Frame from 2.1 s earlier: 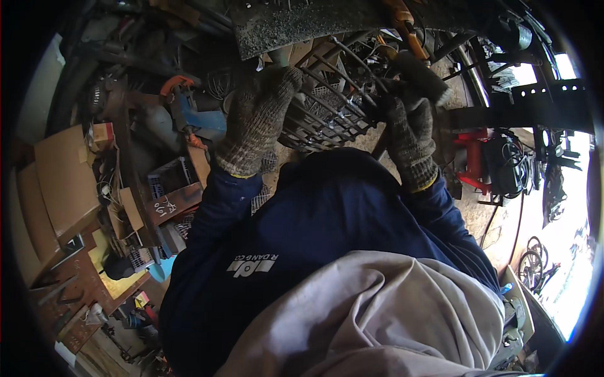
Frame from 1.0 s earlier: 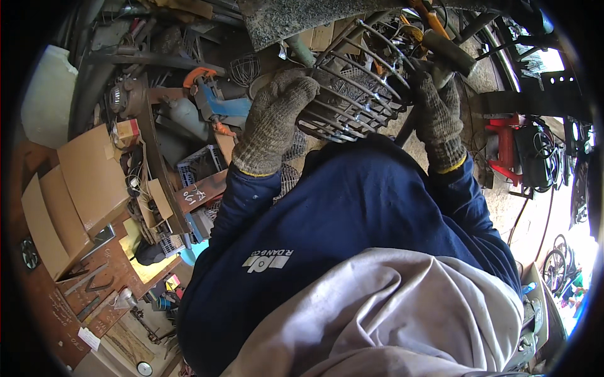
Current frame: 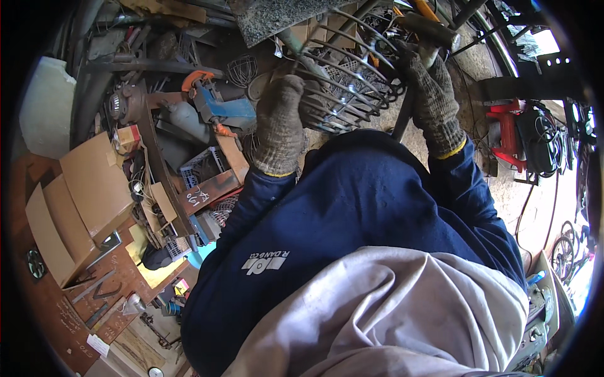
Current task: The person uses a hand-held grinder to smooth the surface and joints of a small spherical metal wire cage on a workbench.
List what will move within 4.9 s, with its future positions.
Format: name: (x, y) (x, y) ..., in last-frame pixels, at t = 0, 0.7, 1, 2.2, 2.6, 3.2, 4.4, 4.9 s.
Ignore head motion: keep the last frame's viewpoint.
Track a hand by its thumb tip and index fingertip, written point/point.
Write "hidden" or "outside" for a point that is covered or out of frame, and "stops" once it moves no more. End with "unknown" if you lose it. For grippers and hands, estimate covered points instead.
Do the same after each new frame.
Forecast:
rounded metal wire cage: (347, 74) (369, 57) (424, 62) (361, 57) (368, 49) (394, 56) (416, 85) (403, 45)
steel hammer: (425, 49) (446, 47) (500, 71) (475, 98) (482, 105) (494, 113) (486, 92) (485, 72)
left hand: (293, 84)/(299, 76) (461, 70)/(470, 76) (462, 91)/(464, 84) (257, 75)/(256, 72) (322, 37)/(314, 31) (323, 31)/(338, 28) (357, 67)/(370, 57) (299, 26)/(330, 14)
right hand: (410, 57)/(405, 42) (432, 56)/(427, 39) (485, 73)/(477, 56) (463, 106)/(460, 85) (474, 108)/(472, 90) (486, 108)/(483, 92) (481, 89)/(473, 73) (482, 71)/(468, 60)

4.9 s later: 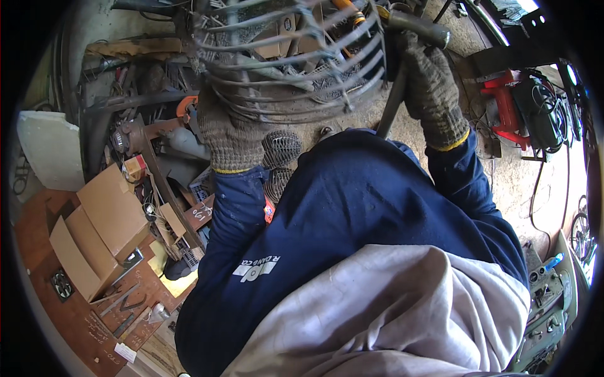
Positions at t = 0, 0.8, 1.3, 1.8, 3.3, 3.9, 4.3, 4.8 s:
rounded metal wire cage: (291, 55) (295, 56) (296, 62) (316, 89) (251, 111) (234, 108) (232, 107) (254, 94)
steel hammer: (410, 43) (406, 58) (430, 54) (418, 45) (329, 95) (329, 78) (316, 85) (360, 43)
left hand: (201, 77)/(220, 56) (221, 85)/(252, 65) (217, 86)/(249, 61) (255, 96)/(251, 90) (234, 147)/(239, 133) (178, 128)/(198, 104) (170, 130)/(183, 109) (177, 126)/(202, 94)
right hand: (399, 44)/(389, 36) (400, 67)/(384, 57) (420, 51)/(409, 42) (407, 43)/(396, 29) (318, 102)/(300, 79) (322, 92)/(320, 68) (304, 104)/(306, 72) (347, 64)/(335, 42)

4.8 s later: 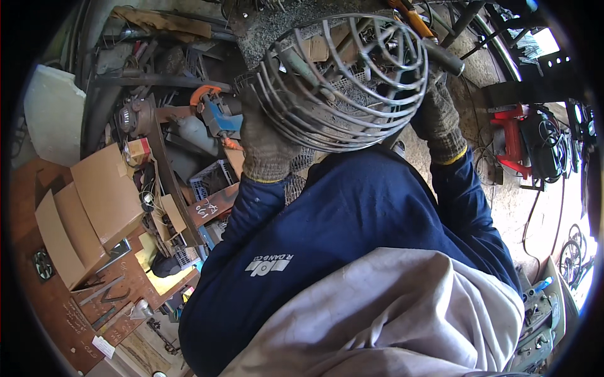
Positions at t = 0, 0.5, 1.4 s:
rounded metal wire cage: (340, 83) (354, 74) (357, 94)
steel hammer: (440, 66) (450, 62) (446, 78)
left hand: (242, 95)/(278, 68) (238, 75)/(275, 49) (263, 63)/(287, 54)
right hand: (429, 81)/(414, 58) (448, 80)/(424, 60) (434, 82)/(424, 75)

